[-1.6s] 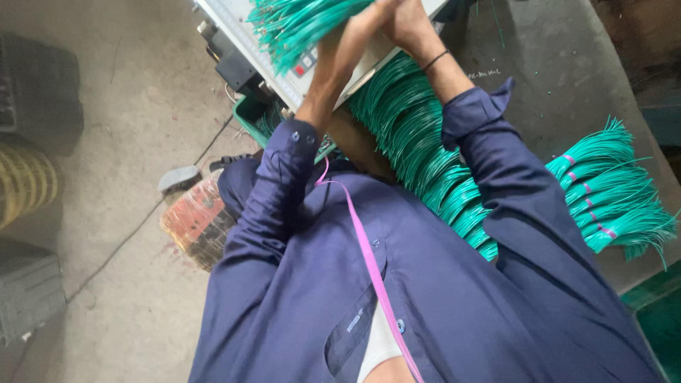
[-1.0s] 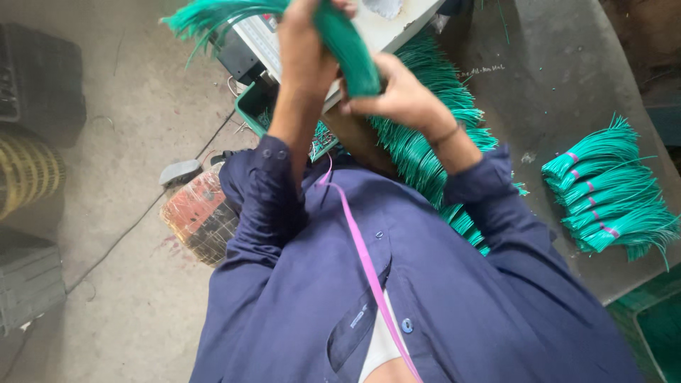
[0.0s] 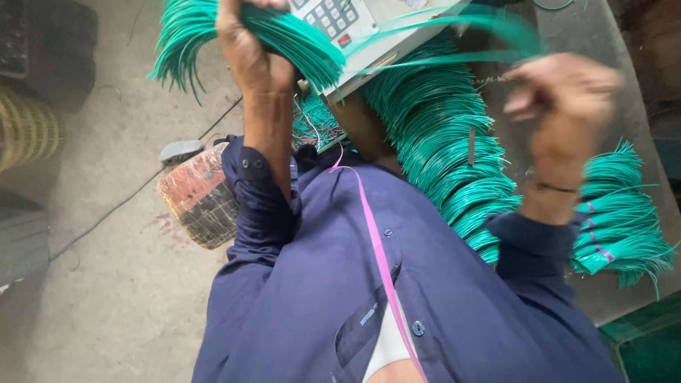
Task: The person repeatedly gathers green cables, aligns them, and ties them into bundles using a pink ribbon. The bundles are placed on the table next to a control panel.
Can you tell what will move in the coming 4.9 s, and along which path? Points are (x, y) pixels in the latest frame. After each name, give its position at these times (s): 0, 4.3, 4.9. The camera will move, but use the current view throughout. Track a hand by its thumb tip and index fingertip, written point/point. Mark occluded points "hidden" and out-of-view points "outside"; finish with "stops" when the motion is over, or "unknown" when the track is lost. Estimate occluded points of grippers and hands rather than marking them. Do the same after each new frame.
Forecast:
green cable bundle: (253, 30) outside (353, 29)
few loose green cables: (468, 32) outside outside
left hand: outside/(247, 3) (405, 0)/outside outside

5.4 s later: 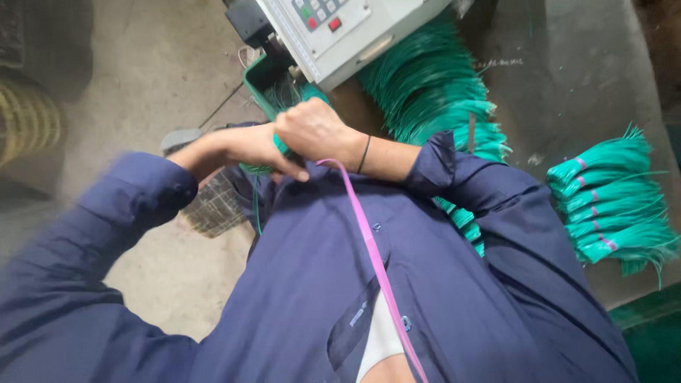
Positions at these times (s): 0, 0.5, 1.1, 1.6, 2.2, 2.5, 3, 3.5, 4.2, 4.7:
green cable bundle: (281, 144) (285, 84) (331, 119) (404, 105) (421, 86) (421, 86) (421, 86) (421, 86) (421, 86) (435, 75)
pink ribbon: (378, 266) (423, 148) (394, 94) (415, 126) (431, 131) (426, 127) (420, 129) (423, 123) (416, 129) (392, 136)
left hand: (297, 171)/(297, 157) (311, 127)/(314, 119) (336, 105)/(329, 100) (417, 135)/(398, 135) (437, 133)/(427, 138) (434, 128)/(424, 129) (410, 112)/(407, 113) (423, 127)/(421, 123) (412, 123)/(393, 121) (453, 168)/(437, 179)
right hand: (294, 137)/(294, 126) (427, 130)/(426, 135) (408, 46)/(399, 52) (419, 137)/(410, 129) (437, 136)/(436, 133) (426, 134)/(427, 124) (435, 148)/(434, 146) (425, 129)/(426, 117) (420, 135)/(433, 127) (397, 110)/(405, 90)

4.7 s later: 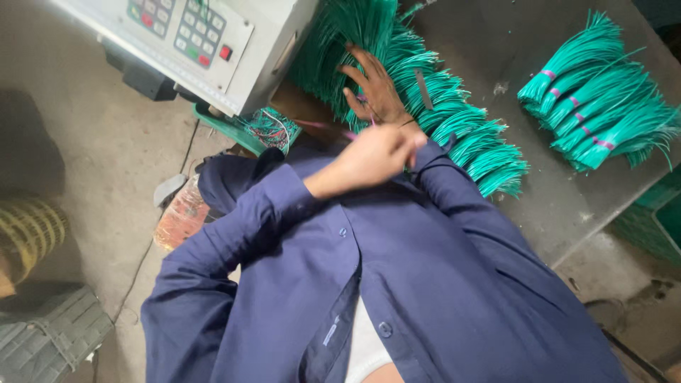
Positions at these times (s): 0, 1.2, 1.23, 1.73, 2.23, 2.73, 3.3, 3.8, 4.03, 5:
green cable bundle: (367, 43) (371, 59) (371, 59) (392, 70) (565, 155) hidden hidden hidden hidden hidden
pink ribbon: (340, 131) (340, 108) (334, 108) (306, 123) (278, 114) (349, 254) (283, 247) (281, 254) (282, 257) (302, 310)
flat metal blade: (424, 90) (400, 81) (411, 81) (429, 82) (429, 82) (429, 82) hidden hidden hidden hidden
few loose green cables: hidden hidden hidden hidden hidden hidden (475, 224) (487, 211) (492, 205) hidden
left hand: (414, 137)/(404, 151) (341, 111)/(340, 110) (335, 113)/(334, 112) (308, 128)/(309, 129) (280, 121)/(281, 119) (375, 238)/(382, 246) outside outside outside (303, 213)/(321, 237)
right hand: (346, 91)/(344, 69) (401, 96)/(397, 95) (410, 93)/(408, 91) (407, 94)/(397, 90) (564, 155)/(579, 151) (475, 198)/(482, 205) (494, 207)/(497, 205) unknown

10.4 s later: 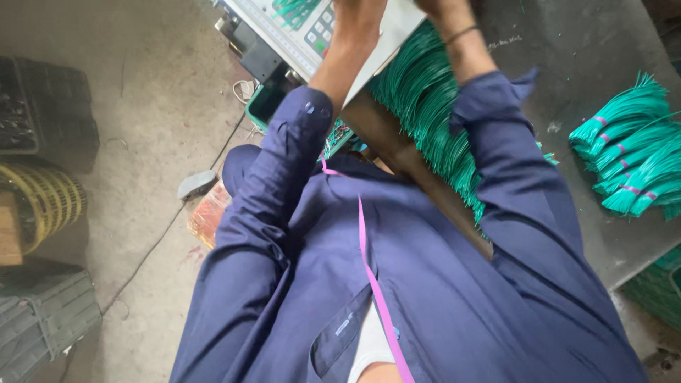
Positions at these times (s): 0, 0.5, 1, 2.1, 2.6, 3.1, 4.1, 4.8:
green cable bundle: hidden hidden (334, 51) (323, 54) (369, 139) (398, 118) (439, 88) (439, 88)
pink ribbon: (368, 268) (368, 268) (368, 268) (355, 136) (387, 141) (404, 135) (426, 128) (433, 121)

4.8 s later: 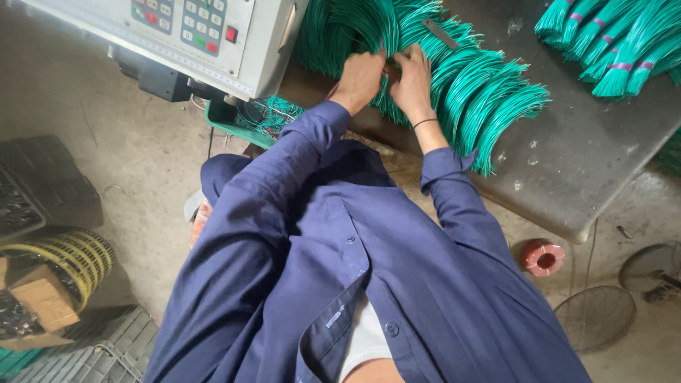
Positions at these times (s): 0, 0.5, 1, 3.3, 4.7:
green cable bundle: (372, 23) (372, 23) (386, 14) hidden hidden
green cable bundle: (500, 117) (500, 117) (500, 117) (500, 117) (514, 131)
pink ribbon: (387, 64) (385, 75) hidden (265, 134) (345, 296)
left hand: (380, 69)/(382, 60) (374, 60)/(358, 59) (427, 88)/(412, 110) (277, 134)/(276, 134) (304, 165)/(338, 163)
right hand: (391, 69)/(389, 60) (386, 75)/(396, 67) (351, 48)/(359, 46) unknown

